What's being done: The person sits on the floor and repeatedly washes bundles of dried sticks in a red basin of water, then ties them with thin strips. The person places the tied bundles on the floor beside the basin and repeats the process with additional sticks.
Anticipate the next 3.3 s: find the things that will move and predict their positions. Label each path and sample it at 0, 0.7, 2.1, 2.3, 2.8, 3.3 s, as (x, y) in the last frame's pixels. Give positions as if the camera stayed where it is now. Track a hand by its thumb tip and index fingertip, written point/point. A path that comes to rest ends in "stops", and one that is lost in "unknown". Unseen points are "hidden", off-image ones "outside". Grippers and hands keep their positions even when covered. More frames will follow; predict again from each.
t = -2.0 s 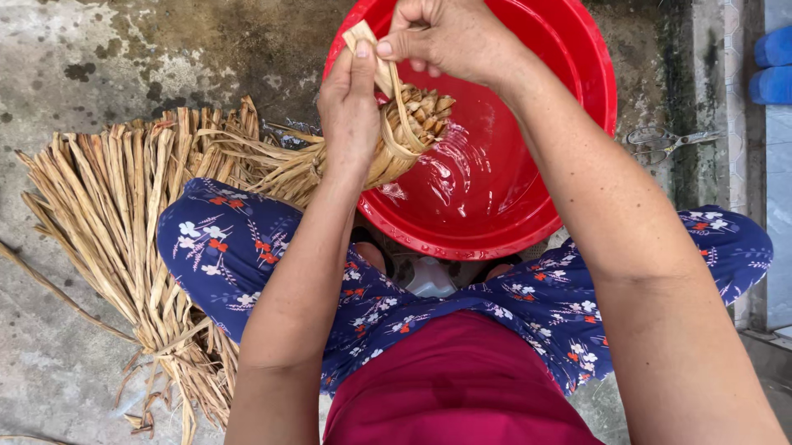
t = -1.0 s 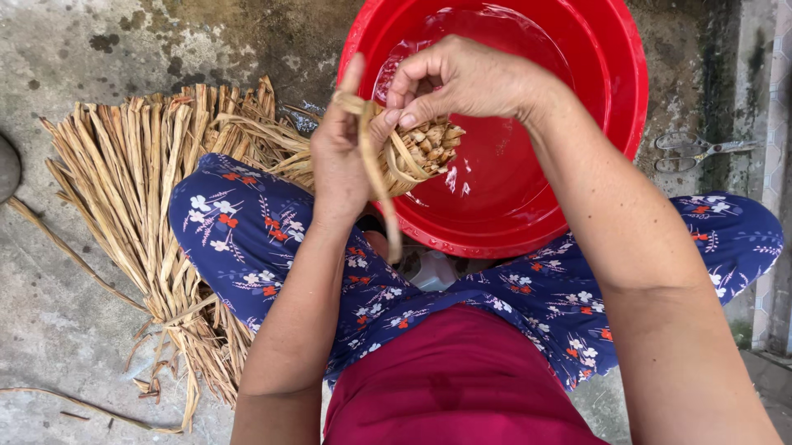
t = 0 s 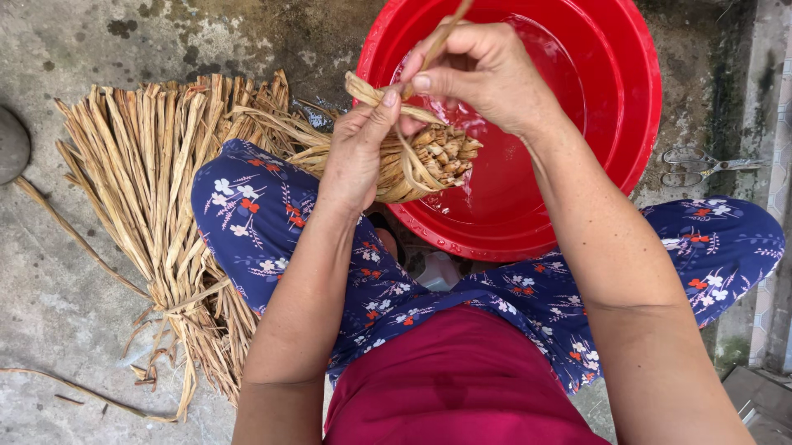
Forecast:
tightly tied bundle of dried stalks: (324, 151) (321, 157) (315, 149) (318, 149) (338, 154) (346, 156)
thin dried tying strip: (396, 99) (411, 128) (401, 131) (401, 126) (418, 136) (421, 143)
left hand: (392, 95)/(413, 109) (396, 126)/(391, 117) (399, 131)/(381, 128) (409, 140)/(387, 140) (418, 168)/(396, 177) (431, 175)/(411, 199)
right hand: (415, 83)/(407, 70) (407, 109)/(390, 108) (416, 129)/(399, 128) (414, 114)/(409, 107) (423, 97)/(406, 95) (423, 98)/(432, 104)

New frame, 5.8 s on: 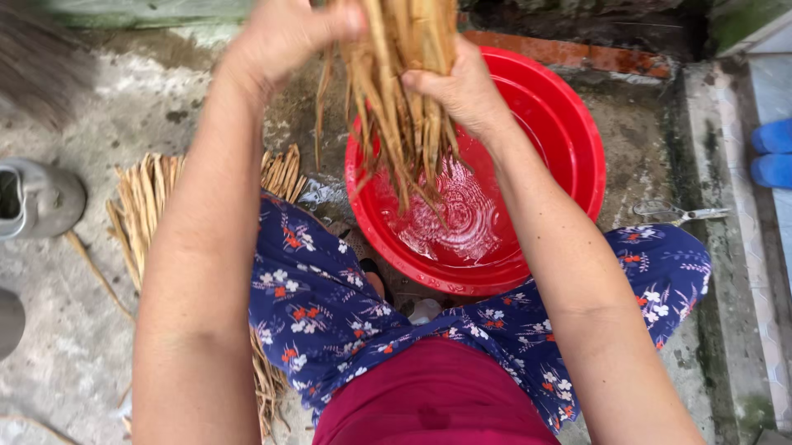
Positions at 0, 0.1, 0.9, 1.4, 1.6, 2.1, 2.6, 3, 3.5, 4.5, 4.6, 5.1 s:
tightly tied bundle of dried stalks: (398, 49) (394, 46) outside outside (671, 2) outside outside (527, 22) stops
left hand: (373, 25)/outside (375, 25)/outside (487, 51)/outside (454, 73)/outside (464, 75)/outside (495, 86)/(501, 23) (483, 98)/(495, 46) (469, 126)/(481, 86) (455, 157)/(470, 116) (436, 191)/(450, 146) (437, 190)/(452, 146) (436, 195)/(449, 152)
right hand: (405, 80)/(410, 48) (402, 82)/(407, 46) (498, 73)/(525, 37) (705, 66)/(742, 30) (689, 98)/(716, 64) (607, 50)/(622, 22) (513, 8)/outside (538, 1)/outside (725, 20)/(699, 20) (710, 260)/(694, 277) (715, 257)/(696, 277) (703, 242)/(689, 270)

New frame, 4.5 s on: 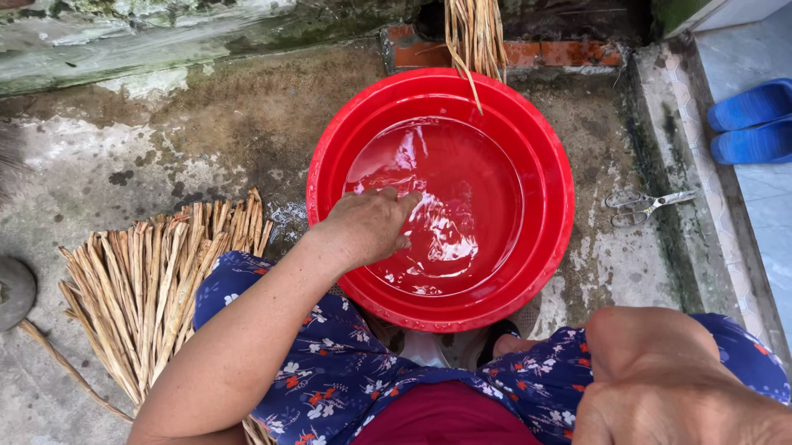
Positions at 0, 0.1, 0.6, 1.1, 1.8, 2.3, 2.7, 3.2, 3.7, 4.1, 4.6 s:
fan-shaped bundle of dried stalks: (148, 297) (148, 297) (148, 297) (148, 297) (148, 297) (148, 297) (148, 297) (148, 297) (183, 333) (135, 345) (118, 339)
left hand: (406, 248)/(413, 195) (407, 248)/(415, 196) (406, 254)/(413, 202) (404, 258)/(416, 207) (406, 252)/(415, 204) (399, 246)/(408, 193) (336, 173)/(328, 112) (156, 334)/(136, 331) (217, 400)/(152, 428) (137, 411)/(104, 439) (257, 365)/(201, 376)
right hand: outside outside (718, 414)/(702, 425) (686, 334)/(679, 357) (482, 100)/(482, 96) (496, 70)/(503, 83) (507, 66)/(513, 64) (433, 197)/(423, 182) (433, 216)/(421, 208) (431, 217)/(422, 210) (430, 223)/(424, 217)

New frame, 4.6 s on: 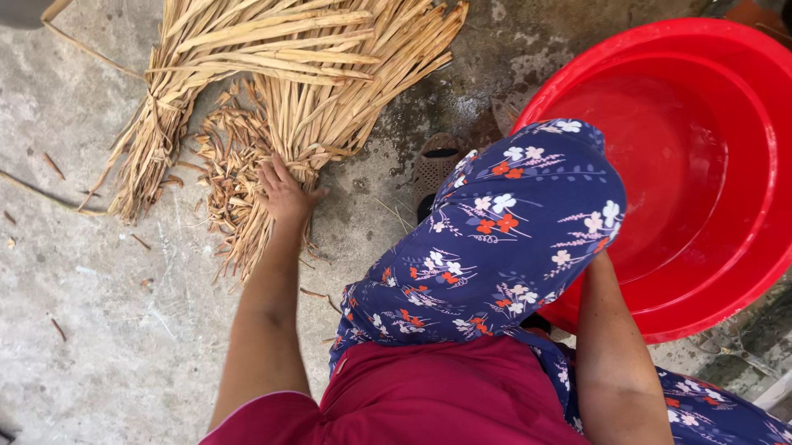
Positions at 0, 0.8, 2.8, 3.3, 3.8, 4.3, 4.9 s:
fan-shaped bundle of dried stalks: (223, 43) (215, 43) hidden (563, 159) (525, 193) (527, 184) (522, 159)
left hand: (318, 181)/(268, 147) (225, 137)/(173, 125) unknown
right hand: (566, 207)/(562, 195) (581, 213)/(577, 208) outside (627, 195)/(682, 189) (549, 208)/(586, 203) (564, 215)/(589, 210) (544, 223)/(565, 216)

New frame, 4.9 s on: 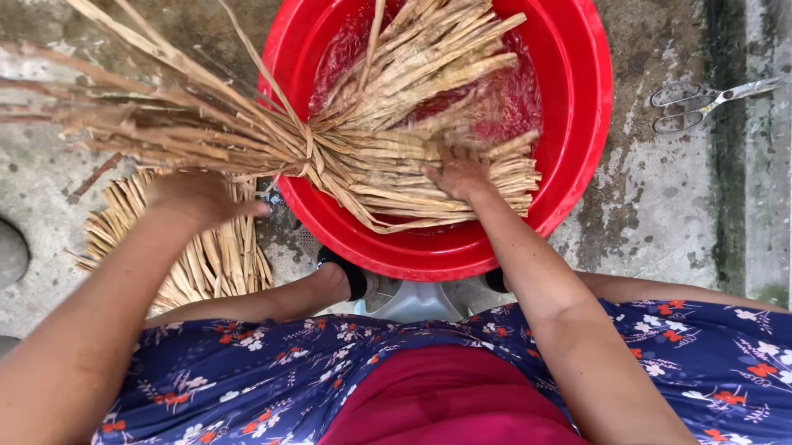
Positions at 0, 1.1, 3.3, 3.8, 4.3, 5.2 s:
fan-shaped bundle of dried stalks: (359, 142) (428, 164) hidden hidden outside outside
fan-shaped bundle of dried stalks: (198, 260) (198, 260) (198, 260) (198, 260) (198, 260) (141, 287)
left hand: (278, 209)/(232, 180) (414, 162)/(420, 129) unknown
right hand: (420, 167)/(440, 139) (452, 119)/(466, 103) (395, 128)/(408, 69) (411, 145)/(413, 110) (429, 150)/(428, 127) (431, 151)/(423, 138)

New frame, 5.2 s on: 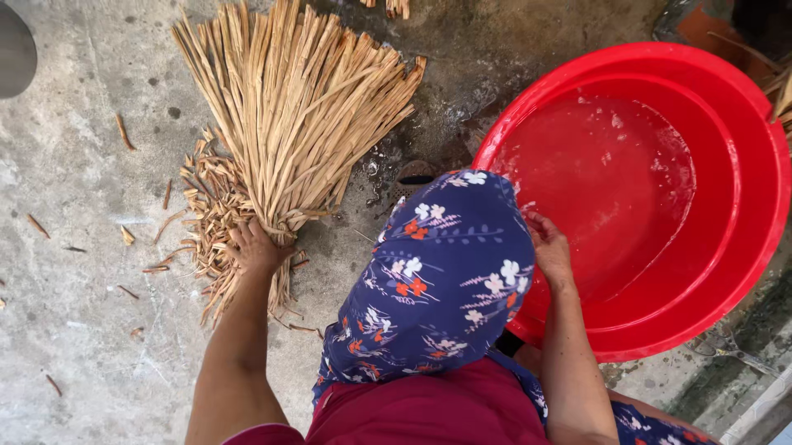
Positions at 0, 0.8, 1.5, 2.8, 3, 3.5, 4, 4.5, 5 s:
fan-shaped bundle of dried stalks: (287, 148) (437, 164) outside (717, 198) (726, 192) (735, 188) (697, 188) (770, 203) (712, 196)
right hand: (528, 230)/(528, 215) (566, 171)/(615, 111) (660, 129)/(685, 94) outside outside outside/(769, 161) (770, 172)/outside (767, 172)/(762, 145) (725, 170)/(773, 139)

